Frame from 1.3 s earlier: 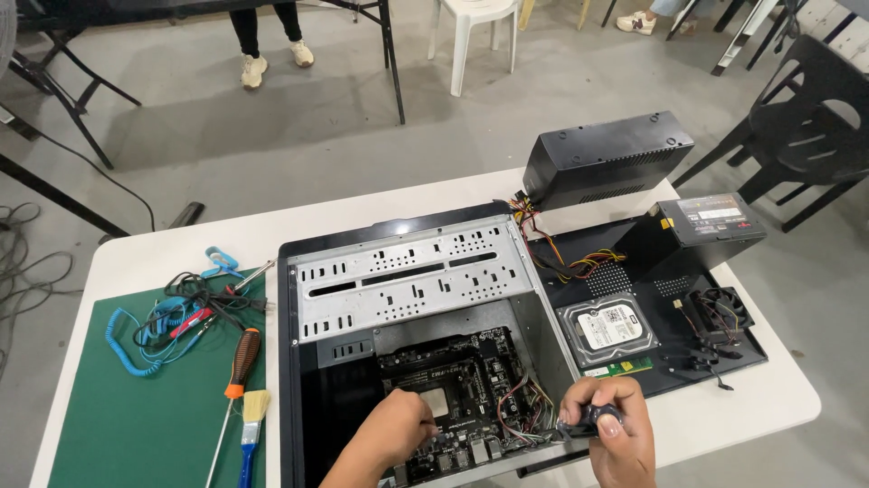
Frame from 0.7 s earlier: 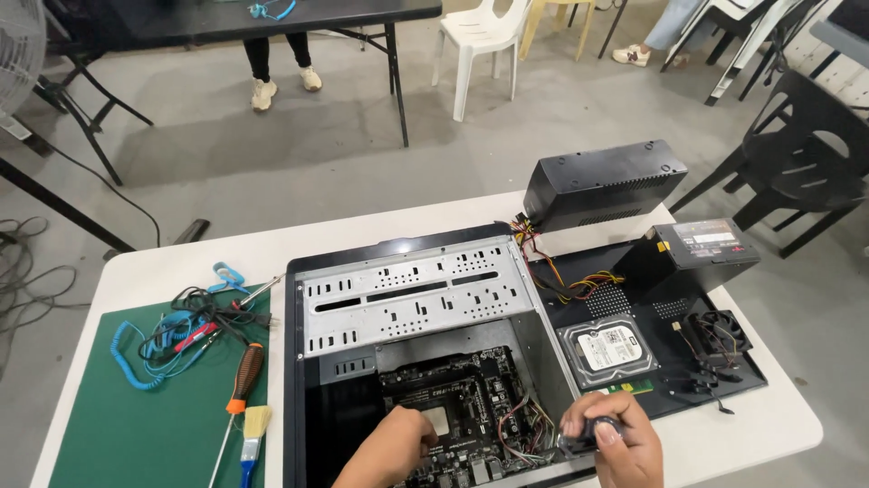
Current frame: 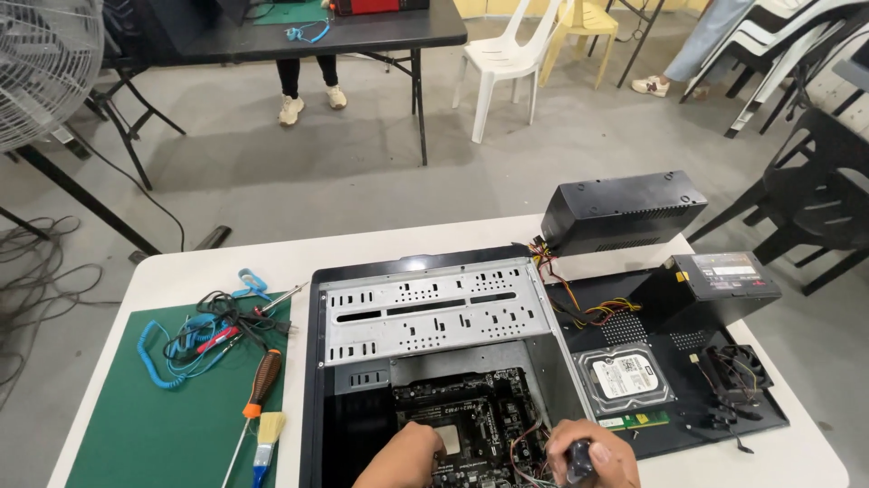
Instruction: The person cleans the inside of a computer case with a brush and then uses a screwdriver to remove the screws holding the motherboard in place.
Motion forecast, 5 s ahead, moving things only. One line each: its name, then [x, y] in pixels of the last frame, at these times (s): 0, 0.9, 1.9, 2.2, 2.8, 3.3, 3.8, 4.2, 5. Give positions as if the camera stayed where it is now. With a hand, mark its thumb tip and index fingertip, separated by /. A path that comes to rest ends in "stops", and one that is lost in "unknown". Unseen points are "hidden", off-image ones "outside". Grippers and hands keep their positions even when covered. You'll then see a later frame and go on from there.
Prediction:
black-handled screwdriver: [578, 462] [581, 431] [585, 427] [592, 425] [592, 434] [594, 437] [588, 439] [591, 431] [607, 427]
left hand: [424, 479]/[438, 459] [435, 468]/[445, 451] [432, 471]/[446, 452] [424, 470]/[445, 452] [418, 465]/[445, 450] [417, 468]/[444, 448] [410, 464]/[445, 452] [414, 460]/[444, 453] [410, 464]/[422, 472]
right hand: [590, 444]/[549, 450] [593, 425]/[583, 406] [615, 406]/[569, 404] [609, 414]/[594, 402] [620, 421]/[589, 411] [625, 424]/[591, 421] [611, 427]/[576, 415] [616, 423]/[581, 408] [626, 419]/[625, 394]

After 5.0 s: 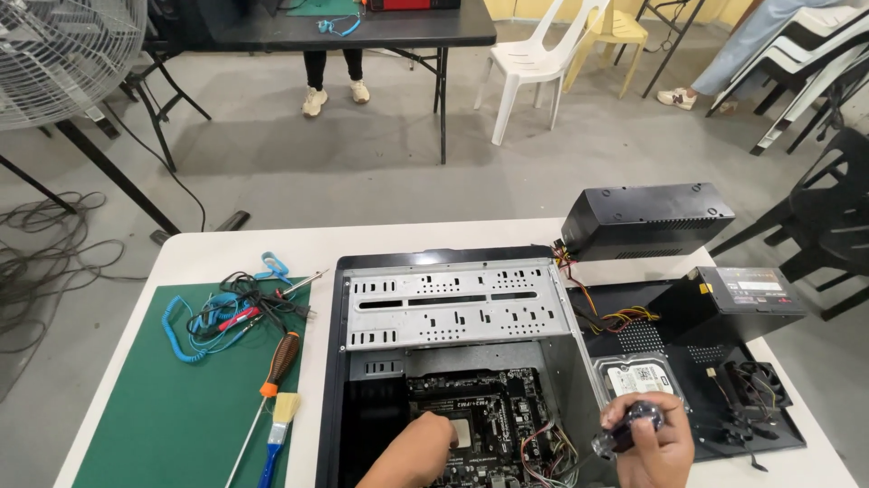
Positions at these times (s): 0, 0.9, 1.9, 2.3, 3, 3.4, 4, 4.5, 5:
black-handled screwdriver: [625, 431] [739, 410] [600, 437] [542, 448] [491, 410] [475, 411] [479, 412] [482, 440] [481, 446]
small screw: hidden [518, 401] [309, 376] [249, 369] stops
left hand: [420, 453]/[431, 462] [511, 429]/[519, 409] [261, 365]/[265, 357] [266, 450]/[249, 473] [414, 464]/[411, 440] [414, 453]/[414, 443] [416, 471]/[415, 446] outside/[416, 457] [413, 466]/[421, 445]
right hand: [645, 424]/[644, 400] [824, 401]/[827, 420] unknown

